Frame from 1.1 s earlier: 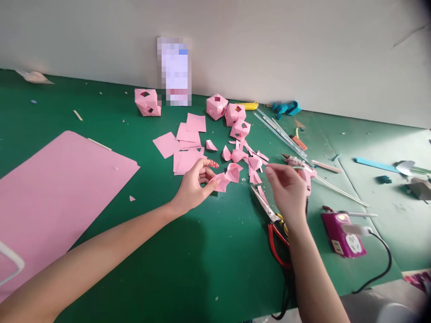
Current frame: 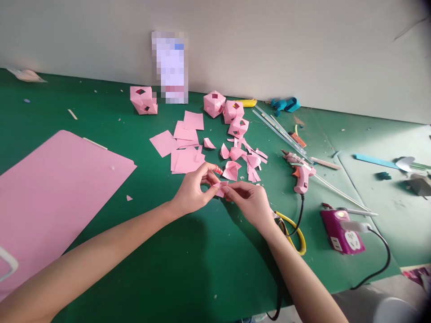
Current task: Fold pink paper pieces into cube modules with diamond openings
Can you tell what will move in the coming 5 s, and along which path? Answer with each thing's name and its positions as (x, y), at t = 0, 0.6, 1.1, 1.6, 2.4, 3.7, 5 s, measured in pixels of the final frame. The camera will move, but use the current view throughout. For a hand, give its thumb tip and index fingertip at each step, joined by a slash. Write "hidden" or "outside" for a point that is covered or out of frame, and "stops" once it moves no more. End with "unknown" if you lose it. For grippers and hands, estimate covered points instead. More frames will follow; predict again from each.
left hand: (222, 185)/(220, 174) (223, 187)/(222, 174) (222, 186)/(220, 174) (222, 182)/(219, 173) (229, 194)/(226, 176) (221, 185)/(222, 172) (220, 181)/(220, 171)
right hand: (222, 187)/(221, 189) (223, 186)/(224, 193) (221, 185)/(224, 193) (226, 182)/(226, 192) (229, 189)/(241, 199) (223, 183)/(227, 196) (225, 183)/(227, 195)

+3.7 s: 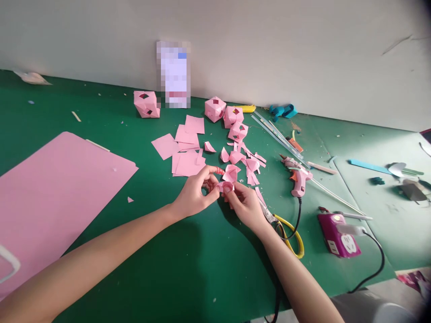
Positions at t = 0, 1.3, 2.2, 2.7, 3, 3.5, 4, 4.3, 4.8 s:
pink hot glue gun: (299, 173) (299, 173) (299, 173) (299, 173) (299, 173) (298, 172) (275, 161) (261, 171) (255, 171)
small folded pink paper piece: (226, 188) (221, 187) (219, 182) (218, 182) (216, 180) stops
left hand: (222, 188)/(223, 175) (220, 184)/(220, 174) (218, 181)/(217, 171) (218, 180)/(215, 171) (216, 178)/(213, 168) stops

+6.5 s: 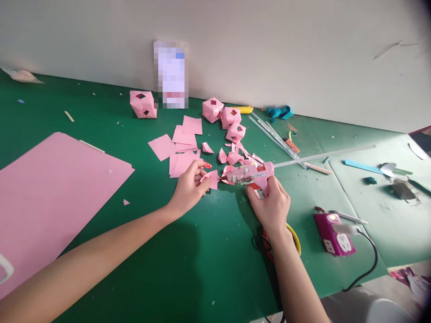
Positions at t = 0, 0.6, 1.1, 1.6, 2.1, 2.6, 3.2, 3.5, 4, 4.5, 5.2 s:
pink hot glue gun: (253, 175) (253, 175) (253, 174) (255, 174) (253, 174) (284, 169) (292, 178) (296, 183) stops
small folded pink paper piece: (211, 179) (212, 179) (212, 179) (214, 182) (211, 179) (214, 181) (216, 185) (218, 190) (218, 192) (220, 198) (226, 194)
left hand: (212, 178)/(208, 169) (212, 178)/(209, 170) (213, 178)/(209, 169) (214, 180)/(210, 171) (211, 178)/(208, 167) (214, 179)/(210, 170) (215, 183)/(212, 174) (220, 188)/(216, 179) (220, 191)/(216, 180) (220, 197)/(220, 185) (225, 194)/(224, 181)
right hand: (253, 185)/(265, 194) (254, 186)/(265, 194) (254, 186)/(266, 195) (255, 186)/(267, 193) (254, 187)/(266, 194) (276, 178)/(290, 181) (283, 177)/(288, 179) (223, 192)/(220, 195) (221, 195)/(220, 196) (221, 197)/(227, 207) (226, 196)/(233, 204)

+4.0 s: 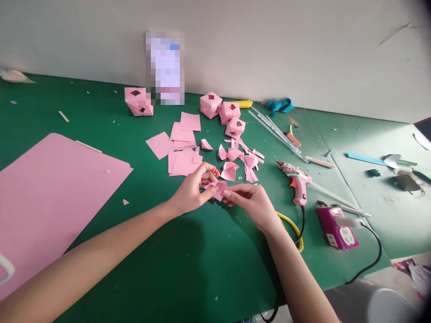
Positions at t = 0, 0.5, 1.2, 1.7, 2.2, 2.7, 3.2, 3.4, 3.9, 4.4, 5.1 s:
left hand: (220, 189)/(216, 178) (221, 194)/(220, 183) (225, 191)/(225, 178) (218, 184)/(219, 175) (220, 195)/(223, 182) (223, 193)/(224, 180) (214, 183)/(216, 172) (214, 182)/(215, 172) (223, 193)/(222, 179) (221, 184)/(219, 172) (222, 182)/(216, 172)
right hand: (222, 192)/(220, 193) (221, 194)/(228, 204) (226, 194)/(234, 201) (221, 189)/(223, 198) (223, 195)/(232, 209) (228, 192)/(240, 207) (217, 194)/(221, 203) (232, 185)/(231, 196) (225, 188)/(222, 190) (223, 190)/(227, 200) (222, 187)/(223, 197)

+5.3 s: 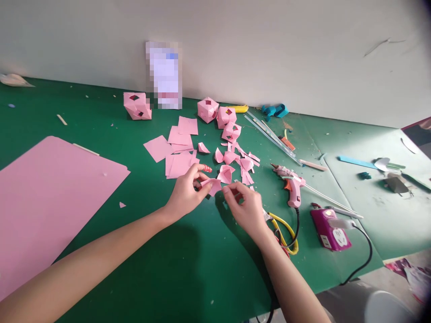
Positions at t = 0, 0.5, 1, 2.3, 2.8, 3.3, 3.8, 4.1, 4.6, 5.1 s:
pink hot glue gun: (292, 180) (292, 178) (289, 176) (249, 176) (249, 175) (254, 175) (249, 175) (247, 176) (248, 176) (257, 173)
right hand: (225, 186)/(225, 194) (283, 182)/(302, 186) (284, 180)/(292, 183) (248, 187)/(264, 184) (249, 187)/(264, 184) (250, 186)/(268, 184) (247, 186)/(264, 184) (246, 188)/(263, 185) (247, 188)/(264, 185) (252, 183)/(271, 182)

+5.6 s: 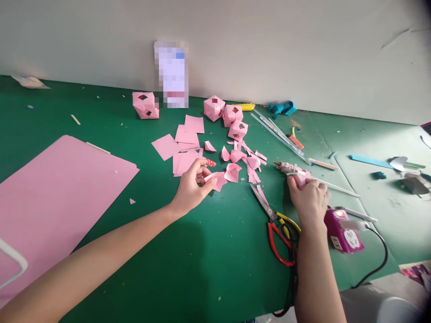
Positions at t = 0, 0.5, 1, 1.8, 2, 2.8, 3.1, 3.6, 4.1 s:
small folded pink paper piece: (218, 181) (220, 187) (221, 191) (228, 193) (230, 189) (230, 190) (232, 191) (237, 189) (232, 186)
left hand: (217, 179)/(212, 168) (221, 183)/(217, 174) (221, 187)/(220, 177) (226, 195)/(226, 179) (226, 188)/(224, 175) (227, 187)/(225, 185) (227, 186)/(225, 185) (225, 180)/(223, 185) (218, 172)/(218, 177)
right hand: (289, 177)/(302, 181) (227, 190)/(221, 190) (227, 194)/(224, 193) (225, 193)/(231, 199) (229, 188)/(231, 195) (227, 189)/(224, 196) (229, 190)/(231, 199) (233, 186)/(238, 198) (231, 185)/(229, 190)

